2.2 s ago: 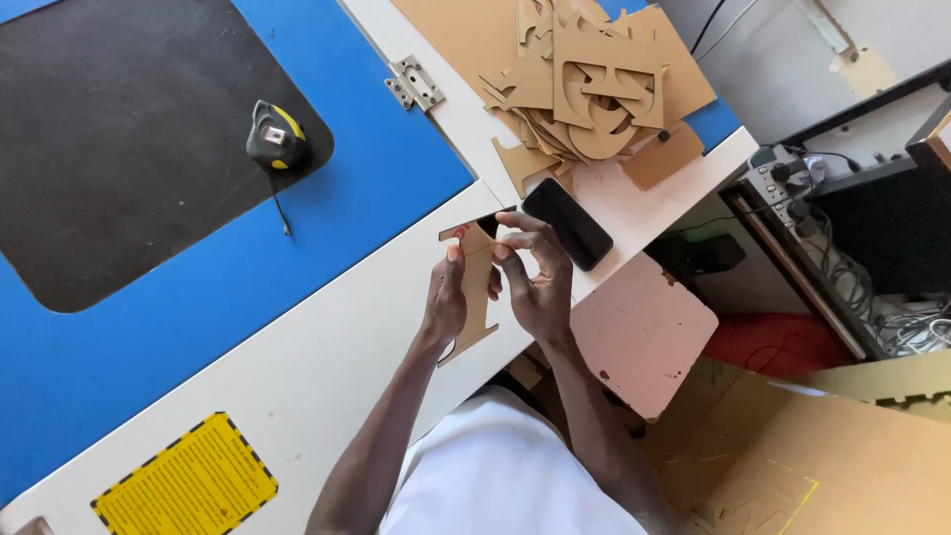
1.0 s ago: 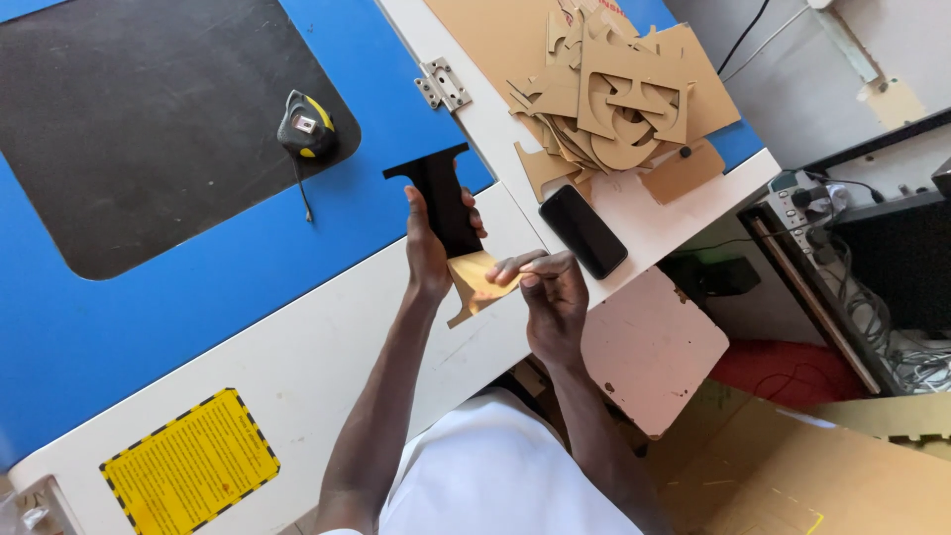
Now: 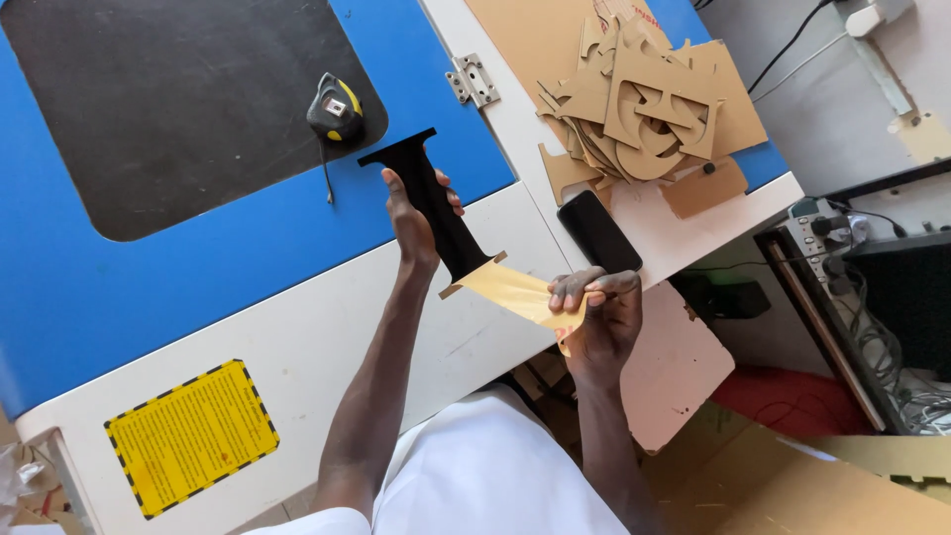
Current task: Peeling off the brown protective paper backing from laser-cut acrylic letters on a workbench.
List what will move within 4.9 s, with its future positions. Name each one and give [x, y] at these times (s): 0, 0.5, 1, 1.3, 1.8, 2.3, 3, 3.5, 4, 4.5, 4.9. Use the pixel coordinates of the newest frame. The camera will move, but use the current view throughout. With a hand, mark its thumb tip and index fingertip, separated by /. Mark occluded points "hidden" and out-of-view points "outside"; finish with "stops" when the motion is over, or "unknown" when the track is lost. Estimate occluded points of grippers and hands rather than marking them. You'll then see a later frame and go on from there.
black acrylic letter I: [435, 211] [432, 210] [382, 207] [389, 205] [392, 212] [387, 222] [402, 220] [402, 224] [415, 225] [415, 226] [404, 224]
brown paper backing strip: [520, 294] [523, 297] [656, 322] [518, 296] [475, 307] [476, 308] [481, 314] [484, 317] [524, 312] [527, 306] [498, 329]
left hand: [375, 166]/[446, 173] [372, 168]/[435, 170] [322, 187]/[386, 178] [321, 186]/[385, 165] [332, 205]/[379, 177] [334, 217]/[360, 172] [348, 215]/[368, 164] [346, 219]/[367, 167] [368, 211]/[395, 171] [372, 213]/[404, 175] [352, 202]/[412, 181]
right hand: [599, 295]/[594, 294] [609, 301]/[603, 300] [709, 316]/[716, 305] [476, 299]/[480, 286] [448, 296]/[457, 278] [444, 305]/[453, 290] [453, 304]/[460, 291] [455, 313]/[462, 291] [470, 303]/[464, 300] [466, 307]/[468, 309] [478, 315]/[474, 315]

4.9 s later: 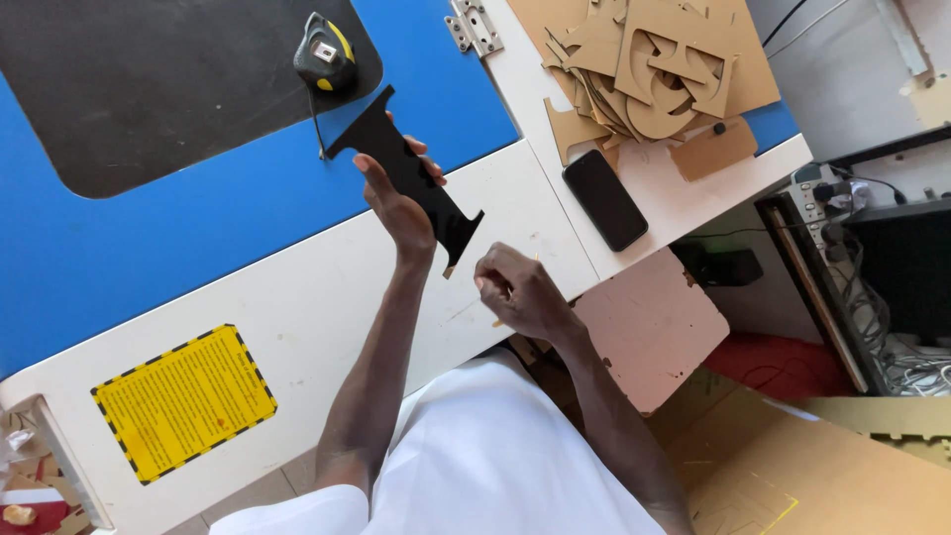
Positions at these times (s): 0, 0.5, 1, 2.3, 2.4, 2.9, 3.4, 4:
black acrylic letter I: [409, 178] [411, 184] [402, 199] [481, 247] [481, 247] [481, 247] [448, 220] [444, 215]
brown paper backing strip: [502, 294] [494, 286] [516, 303] [428, 254] [427, 256] [524, 232] [528, 281] hidden
left hand: [348, 155]/[413, 133] [348, 161]/[410, 146] [350, 162]/[404, 158] [398, 204]/[420, 195] [385, 209]/[428, 196] [516, 241]/[522, 190] [493, 252]/[484, 216] [491, 242]/[481, 209]
right hand: [481, 279]/[477, 279] [461, 272]/[457, 269] [496, 263]/[492, 264] [435, 258]/[417, 236] [442, 279]/[418, 247] [539, 228]/[542, 226] [509, 269]/[512, 258] [506, 273]/[503, 275]

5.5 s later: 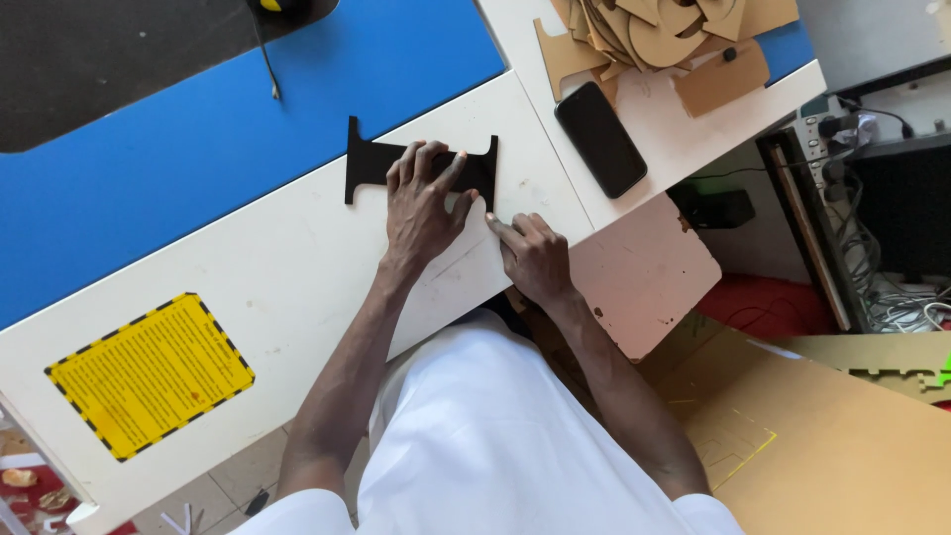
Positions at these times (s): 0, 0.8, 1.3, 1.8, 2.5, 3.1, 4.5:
black acrylic letter I: [422, 166] [421, 166] [421, 170] [419, 169] [417, 167] [416, 167] [392, 174]
left hand: [476, 194]/[466, 156] [476, 188]/[466, 157] [472, 183]/[461, 152] [470, 183]/[460, 153] [467, 184]/[457, 154] [465, 187]/[459, 155] [535, 210]/[546, 202]
right hand: [503, 230]/[490, 226] [492, 214]/[488, 211] [517, 194]/[518, 197] [496, 202]/[496, 201] [503, 212]/[497, 212] [502, 208]/[495, 208] [547, 204]/[553, 189]

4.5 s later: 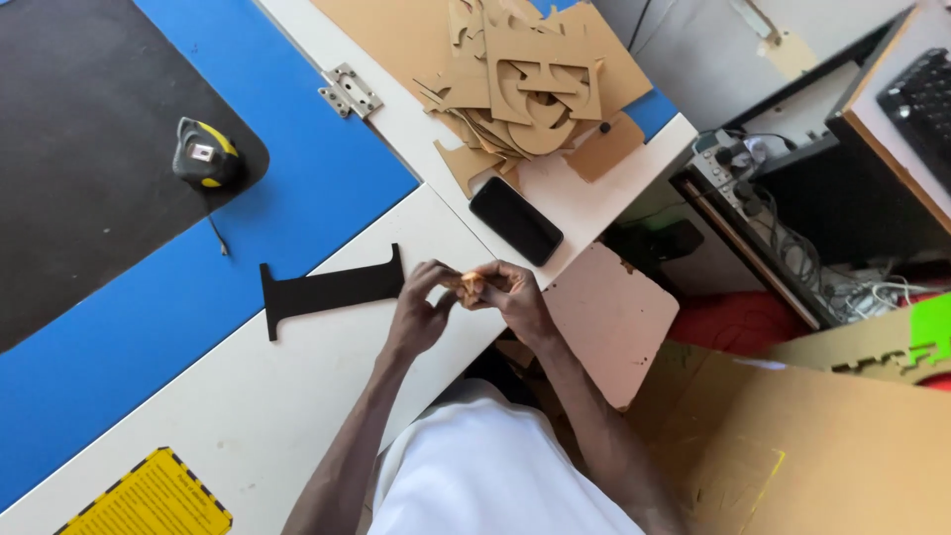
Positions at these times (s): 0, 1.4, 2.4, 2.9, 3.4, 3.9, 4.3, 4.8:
black acrylic letter E: [542, 77] [452, 172] [445, 237] [390, 310] [431, 343] [454, 348] stops
brown paper backing strip: [471, 287] hidden [399, 139] stops
left hand: [460, 291]/[465, 283] [434, 200]/[481, 182] [348, 253]/[364, 226] [410, 289]/[402, 212] [463, 351]/[465, 256] [483, 358]/[484, 252] [487, 356]/[490, 253] [481, 349]/[487, 251]
right hand: [469, 283]/[472, 269] [512, 260]/[493, 232] [497, 273]/[499, 260] [464, 255]/[460, 241] [468, 255]/[472, 253] [497, 261]/[496, 255] stops

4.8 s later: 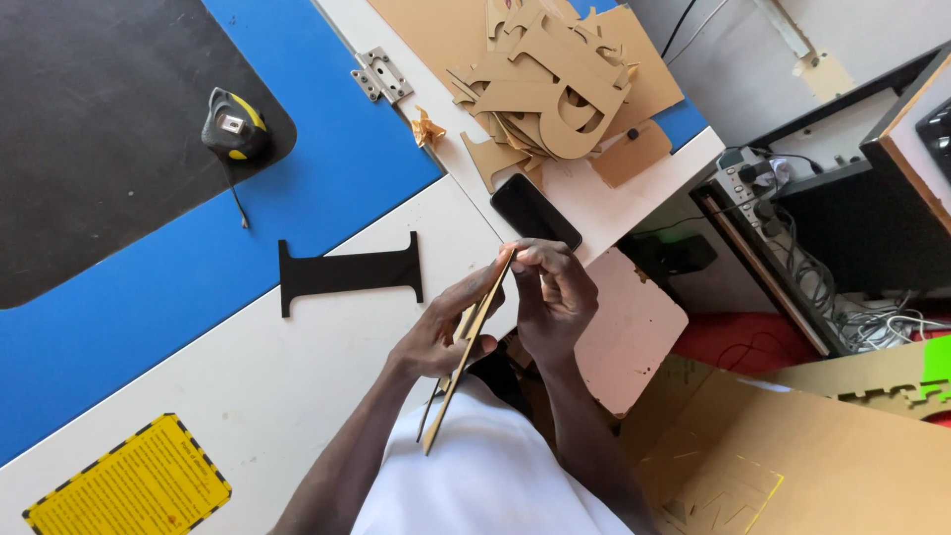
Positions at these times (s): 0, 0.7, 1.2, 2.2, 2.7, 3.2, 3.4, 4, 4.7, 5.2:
black acrylic letter E: [468, 345] [457, 333] [421, 306] [406, 265] [341, 239] [316, 236] [300, 242] [323, 243] [347, 251] [343, 263]
brown paper backing strip: hidden hidden hidden [413, 265] [421, 282] [475, 275] [617, 269] [468, 252] [461, 317] [467, 302]
left hand: [494, 348]/[507, 250] [484, 333]/[491, 242] [439, 308]/[452, 218] [375, 240]/[438, 219] [289, 201]/[361, 184] [244, 194]/[309, 176] [226, 204]/[280, 170] [264, 205]/[304, 152] [295, 250]/[330, 165] [319, 242]/[354, 178]
right hand: [515, 258]/[518, 259] [507, 248]/[509, 244] [452, 265]/[465, 227] [463, 266]/[460, 270] [474, 289]/[474, 291] [549, 253]/[554, 255] [617, 259]/[639, 229] [438, 243]/[439, 244] [441, 252]/[438, 260] [453, 257]/[444, 251]

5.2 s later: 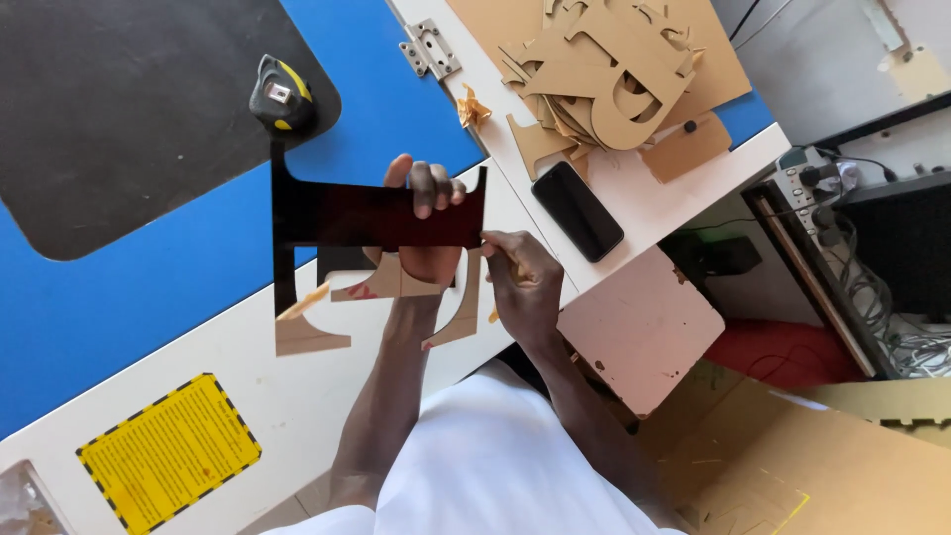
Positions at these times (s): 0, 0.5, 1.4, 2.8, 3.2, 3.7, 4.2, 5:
black acrylic letter E: [380, 241] [370, 252] [371, 263] [369, 258] [356, 246] [381, 256] [402, 255] [422, 250]
brown paper backing strip: [502, 291] [509, 283] [505, 281] [481, 321] [497, 328] [459, 279] [465, 284] [476, 292]
left hand: [357, 217]/[398, 154] [373, 219]/[418, 207] [395, 207]/[419, 221] [323, 206]/[408, 205] [300, 204]/[368, 193] [389, 267]/[433, 217] [387, 226]/[445, 218] [432, 289]/[466, 234]
right hand: [491, 244]/[483, 236] [474, 255]/[471, 250] [470, 255]/[464, 251] [486, 261]/[480, 262] [493, 255]/[488, 253] [428, 272]/[420, 259] [429, 289]/[418, 283] [445, 272]/[443, 268]

